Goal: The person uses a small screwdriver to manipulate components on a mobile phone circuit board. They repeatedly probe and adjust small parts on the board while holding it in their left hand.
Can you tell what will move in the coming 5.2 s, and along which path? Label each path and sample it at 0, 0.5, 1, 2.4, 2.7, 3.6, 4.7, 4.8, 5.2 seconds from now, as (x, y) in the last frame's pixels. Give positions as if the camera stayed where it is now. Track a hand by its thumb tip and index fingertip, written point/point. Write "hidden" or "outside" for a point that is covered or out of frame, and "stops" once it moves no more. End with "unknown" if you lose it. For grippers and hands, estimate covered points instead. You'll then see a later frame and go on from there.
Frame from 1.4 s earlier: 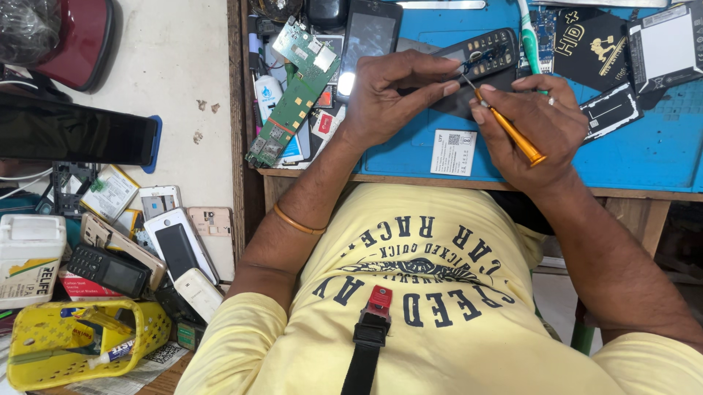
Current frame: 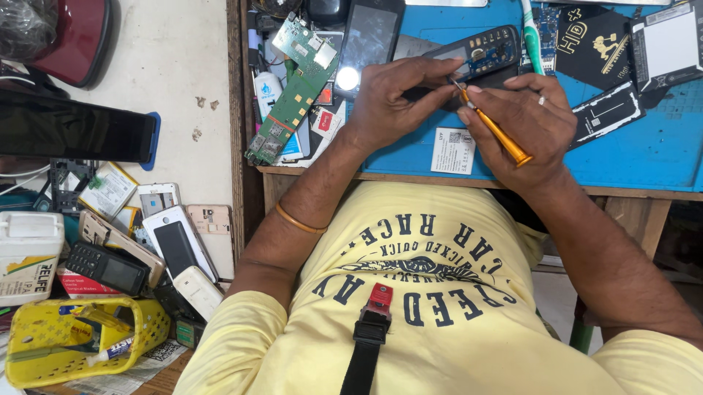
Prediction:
orange precision screwdriver: (494, 127) (495, 125) (503, 121) (494, 138) (537, 125) (515, 116) (526, 117) (527, 117) (507, 126)
small blue circuit board: (479, 66) (475, 64) (470, 49) (478, 66) (462, 43) (462, 84) (456, 72) stops
left hand: (453, 90)/(458, 58) (455, 89)/(456, 66) (453, 82)/(452, 46) (457, 91)/(462, 65) (442, 69)/(439, 32) (452, 102)/(461, 49) (452, 88)/(457, 55) (454, 90)/(457, 60) (457, 87)/(459, 62)
right hand: (466, 109)/(474, 95) (466, 106)/(474, 91) (475, 104)/(483, 91) (466, 119)/(472, 110) (504, 107)/(514, 93) (480, 105)/(493, 83) (499, 101)/(501, 84) (496, 97)/(498, 80) (477, 105)/(485, 89)

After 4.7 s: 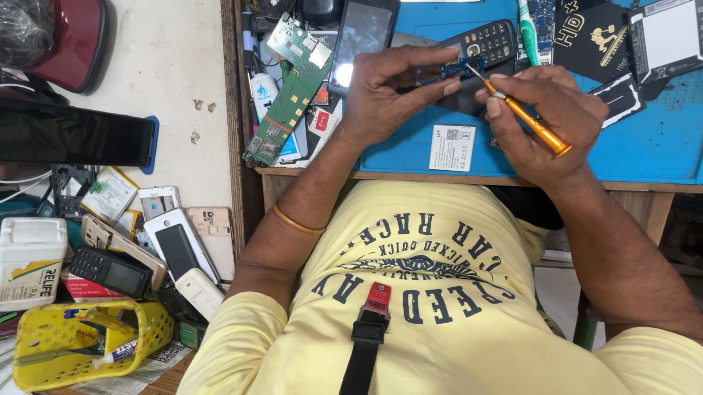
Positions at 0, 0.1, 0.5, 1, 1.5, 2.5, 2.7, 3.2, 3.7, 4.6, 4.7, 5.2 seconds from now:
orange precision screwdriver: (522, 113) (522, 113) (503, 123) (509, 122) (502, 123) (511, 120) (511, 121) (506, 121) (503, 121) (478, 138) (489, 130) (493, 120)
small blue circuit board: (451, 70) (452, 70) (450, 75) (432, 60) (441, 75) (423, 59) (430, 63) (437, 66) (444, 70) (428, 69) stops
left hand: (447, 87)/(451, 53) (450, 89)/(452, 58) (453, 85)/(454, 60) (436, 71)/(433, 45) (445, 85)/(444, 66) (429, 65)/(410, 65) (432, 70)/(417, 65) (436, 75)/(421, 70) (441, 81)/(435, 74) (448, 67)/(443, 60) (442, 64)/(442, 62) (443, 67)/(444, 66)
right hand: (494, 98)/(495, 81) (490, 94)/(493, 77) (473, 103)/(480, 86) (481, 100)/(490, 82) (476, 105)/(481, 87) (486, 98)/(496, 89) (484, 99)/(493, 87) (480, 100)/(490, 89) (484, 100)/(492, 93) (457, 124)/(460, 110) (467, 109)/(465, 95) (472, 102)/(475, 90)

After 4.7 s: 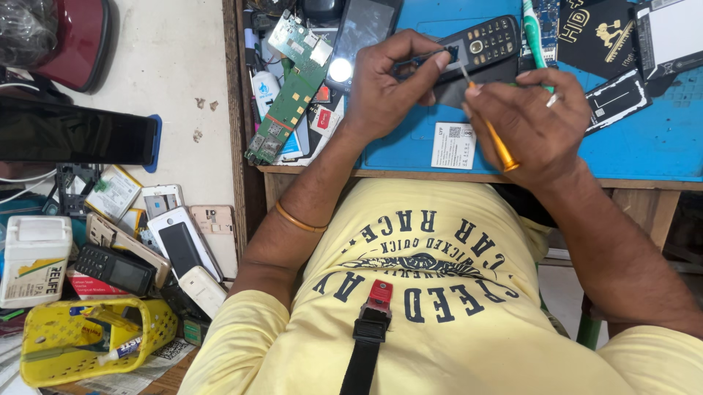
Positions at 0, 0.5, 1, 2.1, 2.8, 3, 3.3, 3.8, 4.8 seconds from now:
orange precision screwdriver: (491, 127) (495, 117) (506, 115) (516, 92) (530, 92) (526, 94) (526, 99) stops
small blue circuit board: (426, 61) (428, 63) (434, 69) (452, 64) (472, 62) (471, 64) (468, 67) stops
left hand: (444, 60)/(444, 58) (444, 64)/(446, 63) (449, 69)/(454, 65) (444, 68)/(453, 66) (433, 53)/(455, 47) stops
right hand: (469, 106)/(467, 92) (474, 99)/(478, 87) (482, 95)/(487, 80) (479, 88)/(494, 60) (493, 86)/(508, 61) (488, 91)/(505, 67) (486, 95)/(504, 72) (488, 96)/(502, 75) (482, 97)/(500, 72)

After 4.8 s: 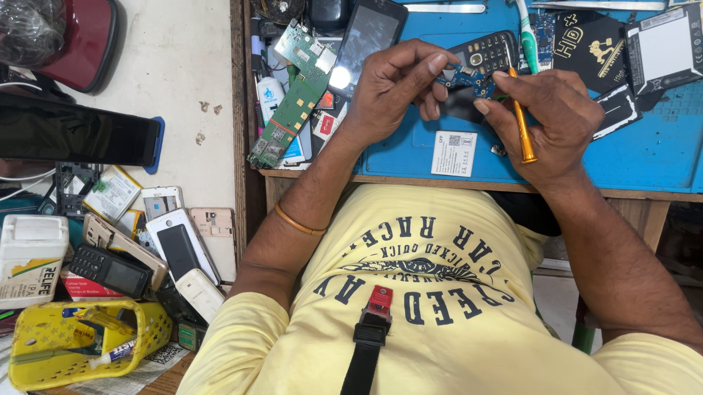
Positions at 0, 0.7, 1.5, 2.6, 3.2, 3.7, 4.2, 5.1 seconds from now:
orange precision screwdriver: (520, 112) (537, 102) (537, 107) stops
small blue circuit board: (465, 79) (476, 68) stops
left hand: (431, 63)/(453, 64) (447, 86)/(454, 44) (447, 88)/(456, 52) (447, 91)/(453, 48) (446, 95)/(453, 59) stops
right hand: (480, 108)/(498, 84) (499, 90)/(516, 67) (499, 93)/(520, 68) (505, 91)/(522, 67) (500, 91)/(517, 67) stops

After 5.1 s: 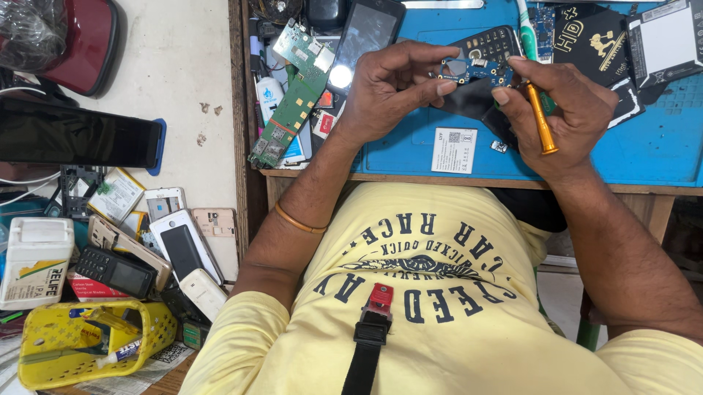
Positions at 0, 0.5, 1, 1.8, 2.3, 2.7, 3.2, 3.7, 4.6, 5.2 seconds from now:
left hand: (444, 90)/(450, 56) (444, 90)/(451, 56) (444, 89)/(451, 54) (445, 89)/(451, 56) (443, 86)/(450, 49) (443, 81)/(452, 43) (443, 83)/(452, 45) (444, 84)/(452, 49) (440, 77)/(454, 38) (440, 78)/(454, 42)

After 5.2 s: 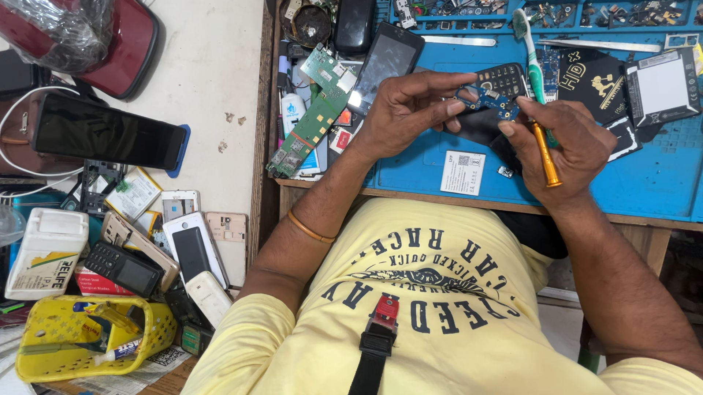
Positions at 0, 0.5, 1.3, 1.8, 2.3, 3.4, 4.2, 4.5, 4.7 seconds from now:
small blue circuit board: (488, 101) (485, 100) (487, 106) (492, 108) (492, 106) (487, 104) (488, 108) (490, 107) (490, 118)
left hand: (453, 109)/(468, 79) (455, 110)/(466, 79) (456, 103)/(460, 106) (460, 112)/(458, 118) (459, 110)/(466, 104) (454, 103)/(469, 86) (454, 109)/(470, 88) (463, 107)/(474, 72) (477, 132)/(489, 99)
right hand: (502, 123)/(520, 105) (502, 120)/(521, 104) (508, 116)/(520, 111) (508, 115)/(521, 111) (502, 126)/(519, 102) (498, 127)/(518, 99) (498, 129)/(518, 109) (496, 129)/(520, 110) (491, 138)/(514, 115)

